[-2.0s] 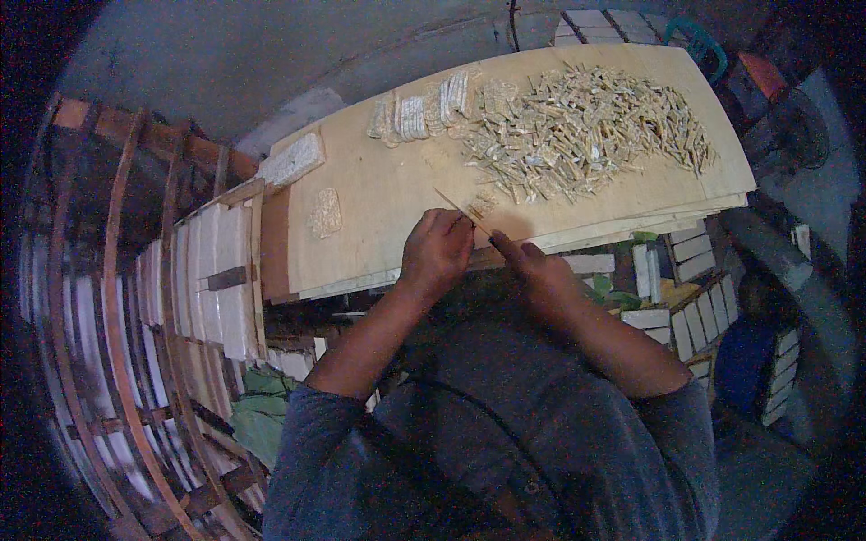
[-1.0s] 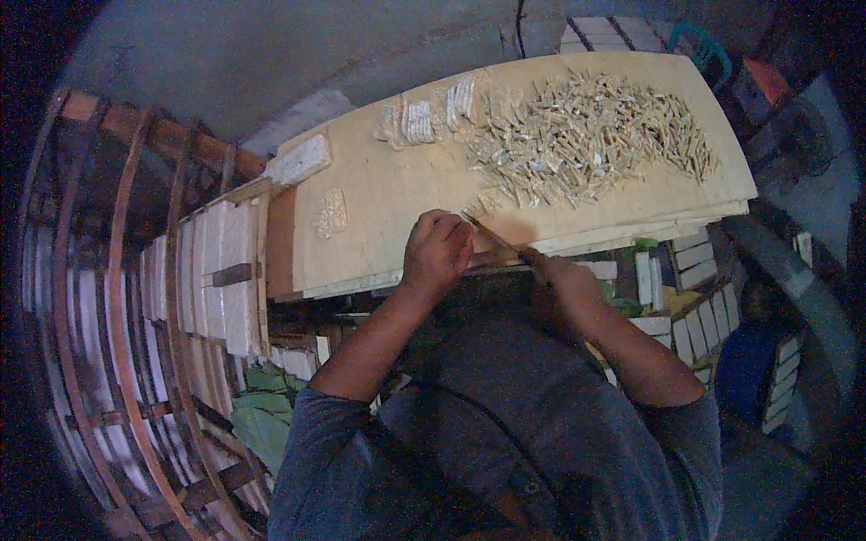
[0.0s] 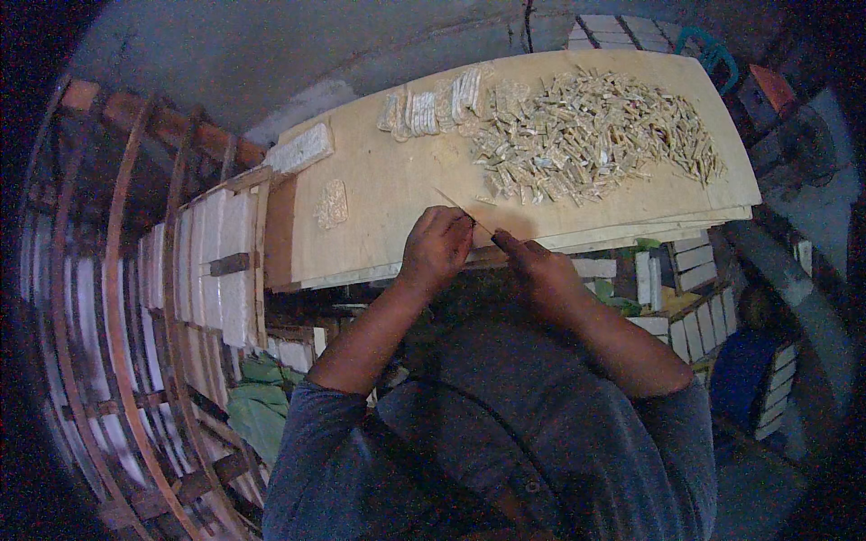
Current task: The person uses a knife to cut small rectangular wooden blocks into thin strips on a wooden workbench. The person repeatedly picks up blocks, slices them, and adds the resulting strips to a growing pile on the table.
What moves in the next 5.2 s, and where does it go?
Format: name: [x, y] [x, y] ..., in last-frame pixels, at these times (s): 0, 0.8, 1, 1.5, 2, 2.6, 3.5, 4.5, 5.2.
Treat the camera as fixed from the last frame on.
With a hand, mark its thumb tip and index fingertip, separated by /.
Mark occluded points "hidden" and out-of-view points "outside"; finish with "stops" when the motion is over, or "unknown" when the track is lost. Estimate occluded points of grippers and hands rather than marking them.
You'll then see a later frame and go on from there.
knife with black and yellow handle: [483, 227] [486, 231] [505, 246] [512, 239] [501, 236] [502, 241] [570, 189] [593, 212] [496, 225]
stack of pale slices with white edges: [332, 204] [332, 204] [332, 204] [332, 204] [332, 204] [332, 204] [332, 204] [340, 195] [451, 220]
left hand: [467, 235]/[469, 223] [464, 238]/[467, 224] [466, 239]/[468, 225] [455, 228]/[449, 228] [469, 222]/[470, 233] [473, 221]/[470, 240] [493, 173]/[492, 178] [354, 198]/[333, 185] [467, 231]/[448, 199]
right hand: [514, 275]/[497, 233] [516, 276]/[498, 236] [536, 299]/[523, 255] [542, 281]/[530, 245] [535, 282]/[516, 241] [530, 279]/[514, 242] [587, 234]/[588, 195] [615, 254]/[613, 221] [518, 254]/[507, 221]

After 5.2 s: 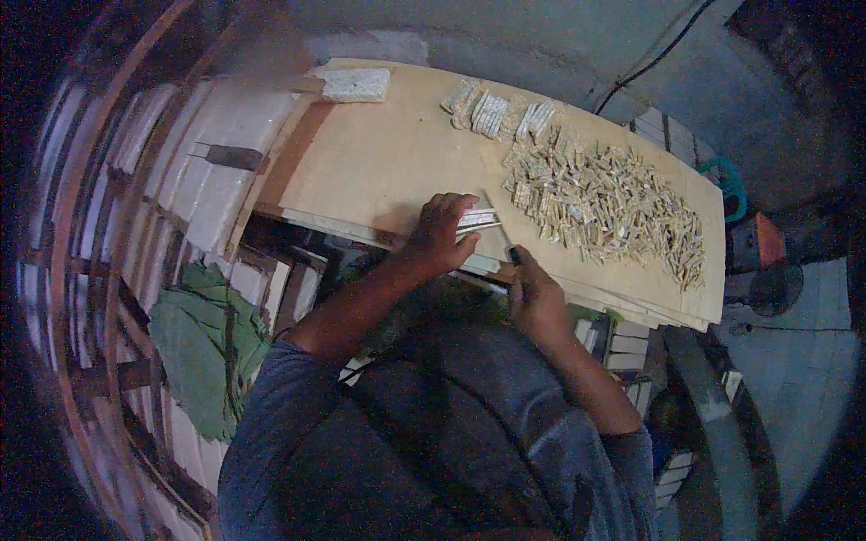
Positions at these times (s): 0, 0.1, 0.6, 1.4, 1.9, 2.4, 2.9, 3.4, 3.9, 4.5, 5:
knife with black and yellow handle: [509, 243] [504, 246] [526, 256] [513, 251] [503, 236] [507, 245] [505, 239] [491, 233] [489, 234] [501, 262] [503, 267]
stack of pale slices with white edges: [472, 220] [473, 221] [482, 220] [481, 220] [490, 220] stops
left hand: [474, 236]/[474, 201] [470, 235]/[475, 201] [476, 241]/[477, 203] [473, 234]/[476, 201] [477, 233]/[485, 223] [478, 234]/[489, 221] [478, 232]/[485, 222] [477, 233]/[483, 222] [476, 232]/[481, 223] stops
right hand: [516, 278]/[519, 244] [513, 283]/[517, 250] [532, 292]/[537, 262] [519, 295]/[525, 259] [507, 287]/[512, 243] [509, 294]/[517, 252] [506, 293]/[513, 249] [498, 289]/[499, 248] [495, 287]/[499, 244] [504, 319]/[511, 278] [508, 324]/[511, 281]

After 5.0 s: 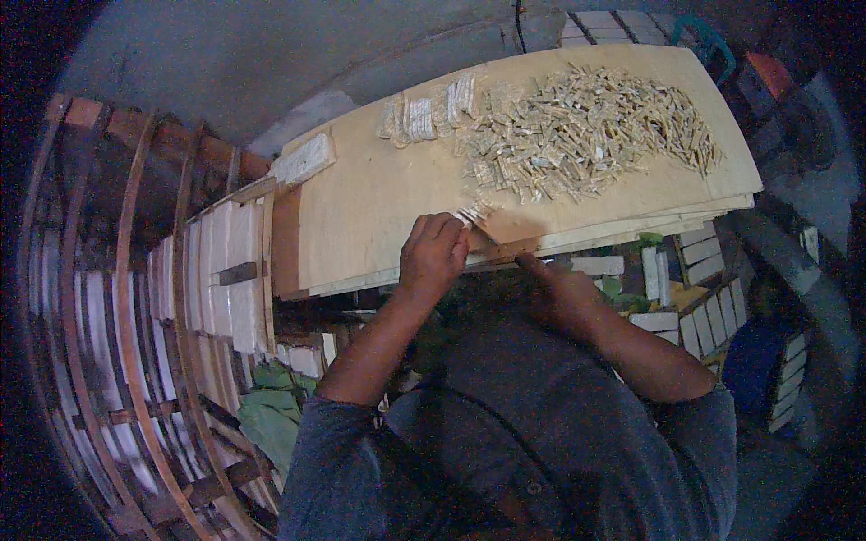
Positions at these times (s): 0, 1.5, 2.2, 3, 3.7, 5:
knife with black and yellow handle: [505, 249] [525, 222] [638, 215] [609, 238] [513, 237] [513, 248]
stack of pale slices with white edges: hidden hidden [507, 126] [451, 234] [472, 226] [467, 224]
left hand: [463, 236]/[459, 226] [460, 238]/[457, 230] [517, 146]/[507, 110] [465, 245]/[442, 206] [476, 243]/[466, 215] [472, 242]/[469, 228]
right hand: [535, 300]/[520, 257] [547, 258]/[537, 223] [643, 258]/[651, 224] [622, 280]/[624, 247] [537, 268]/[526, 235] [545, 290]/[527, 253]

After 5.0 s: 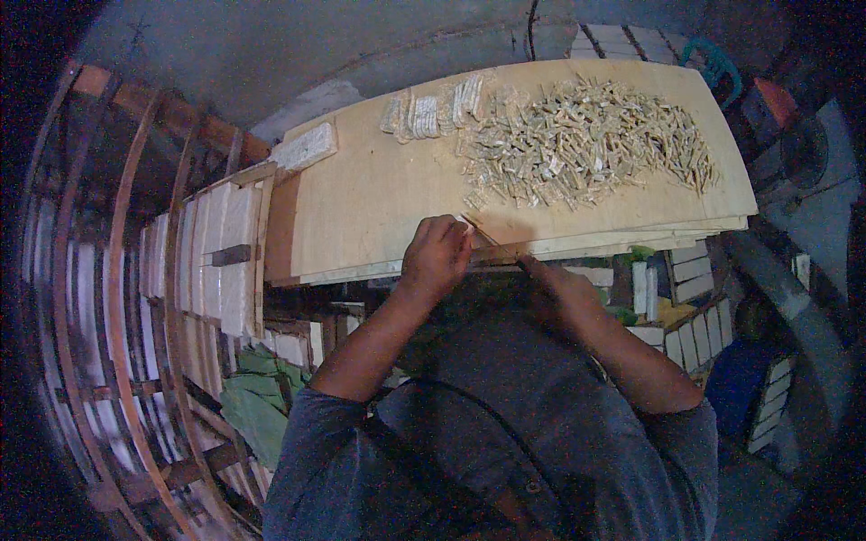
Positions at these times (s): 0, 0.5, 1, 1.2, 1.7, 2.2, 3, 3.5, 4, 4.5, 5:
knife with black and yellow handle: [506, 250] [505, 253] [505, 258] [491, 245] [503, 250] [500, 257] [494, 256] [481, 247] [489, 255] [506, 238] [621, 199]
left hand: [466, 241]/[464, 227] [461, 243]/[462, 232] [463, 245]/[460, 233] [461, 246]/[459, 237] [460, 246]/[457, 237] [462, 245]/[459, 236] [461, 248]/[458, 237] [459, 248]/[455, 238] [461, 250]/[457, 240] [465, 243]/[461, 233] [492, 117]/[488, 110]
right hand: [534, 294]/[520, 256] [534, 299]/[519, 259] [530, 300]/[517, 263] [520, 285]/[505, 249] [529, 298]/[514, 259] [527, 306]/[511, 265] [519, 297]/[506, 259] [515, 288]/[495, 252] [520, 290]/[501, 255] [528, 269]/[517, 232] [631, 247]/[634, 213]

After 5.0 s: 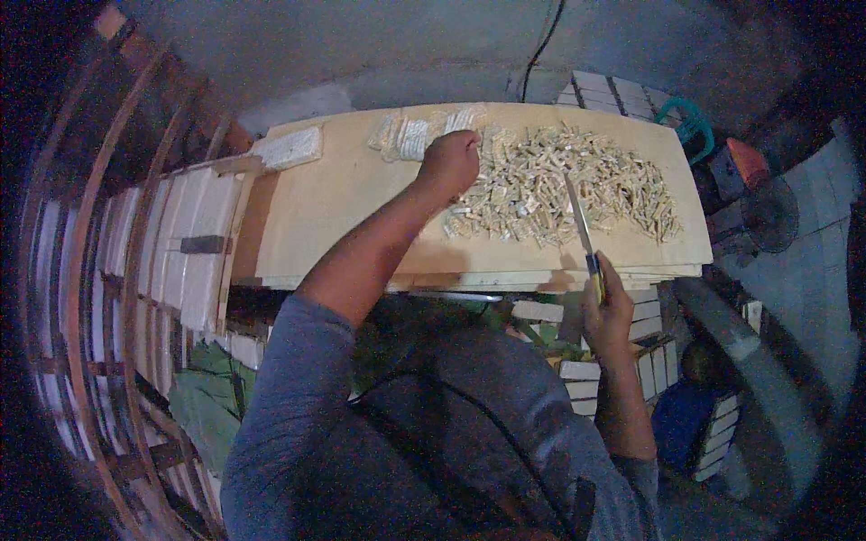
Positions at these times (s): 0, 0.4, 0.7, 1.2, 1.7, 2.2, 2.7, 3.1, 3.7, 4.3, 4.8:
knife with black and yellow handle: [586, 241] [623, 296] [632, 304] [639, 314] [642, 319] [630, 308] [614, 295] [488, 267] [559, 223] [598, 280] [623, 313]
bunch of flat beige slices: hidden hidden hidden hidden [509, 114] [508, 135] [473, 115] [373, 147] [373, 205] [359, 215] [359, 215]
pile of thin pale strips: [562, 187] [562, 187] [562, 187] [562, 187] [562, 187] [562, 187] [562, 187] [562, 187] [562, 187] [567, 184] [579, 182]
left hand: [476, 149]/[473, 142] [492, 146]/[483, 147] [479, 140]/[466, 145] [479, 146]/[459, 145] [508, 135]/[500, 111] [502, 152]/[493, 135] [464, 104]/[477, 103] [376, 157]/[372, 141] [383, 207]/[373, 183] [512, 192]/[479, 158] [595, 188]/[600, 153]
right hand: [591, 285]/[597, 254] [616, 335]/[629, 309] [629, 340]/[641, 318] [635, 350]/[647, 326] [636, 353]/[648, 331] [629, 348]/[640, 322] [614, 334]/[624, 306] [513, 300]/[511, 275] [568, 263]/[574, 245] [601, 322]/[609, 303] [619, 346]/[626, 333]

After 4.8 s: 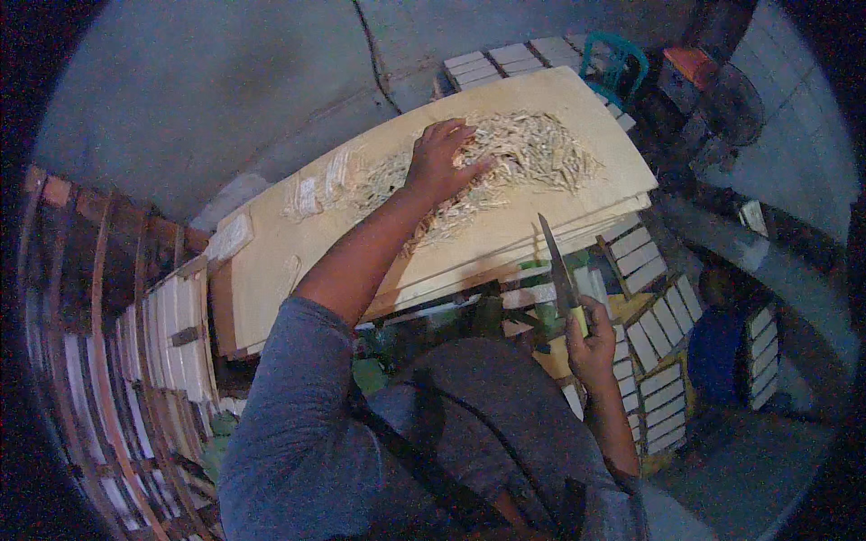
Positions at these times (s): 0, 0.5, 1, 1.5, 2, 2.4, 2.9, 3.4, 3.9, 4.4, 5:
knife with black and yellow handle: [564, 281] [607, 304] [617, 276] [624, 291] [632, 298] [624, 286] [510, 260] [414, 260] [386, 280] [394, 280] [398, 280]
bunch of flat beige slices: [291, 273] [291, 273] [291, 273] hidden hidden hidden hidden [300, 270] [344, 273] [355, 266] [356, 271]
left hand: [483, 168]/[473, 131] [549, 160]/[548, 97] [452, 218]/[436, 160] [513, 168]/[513, 122] [573, 143]/[561, 109] [522, 63]/[518, 60] [281, 223]/[265, 211] [316, 281]/[295, 260] [358, 288]/[340, 261] [370, 278]/[350, 252] [368, 279]/[351, 253]
right hand: [571, 318]/[577, 300] [608, 337]/[615, 322] [626, 313]/[629, 296] [626, 323]/[634, 308] [637, 333]/[640, 320] [630, 319]/[634, 305] [532, 295]/[532, 277] [435, 284]/[433, 264] [408, 303]/[402, 282] [411, 303]/[412, 285] [417, 304]/[418, 287]

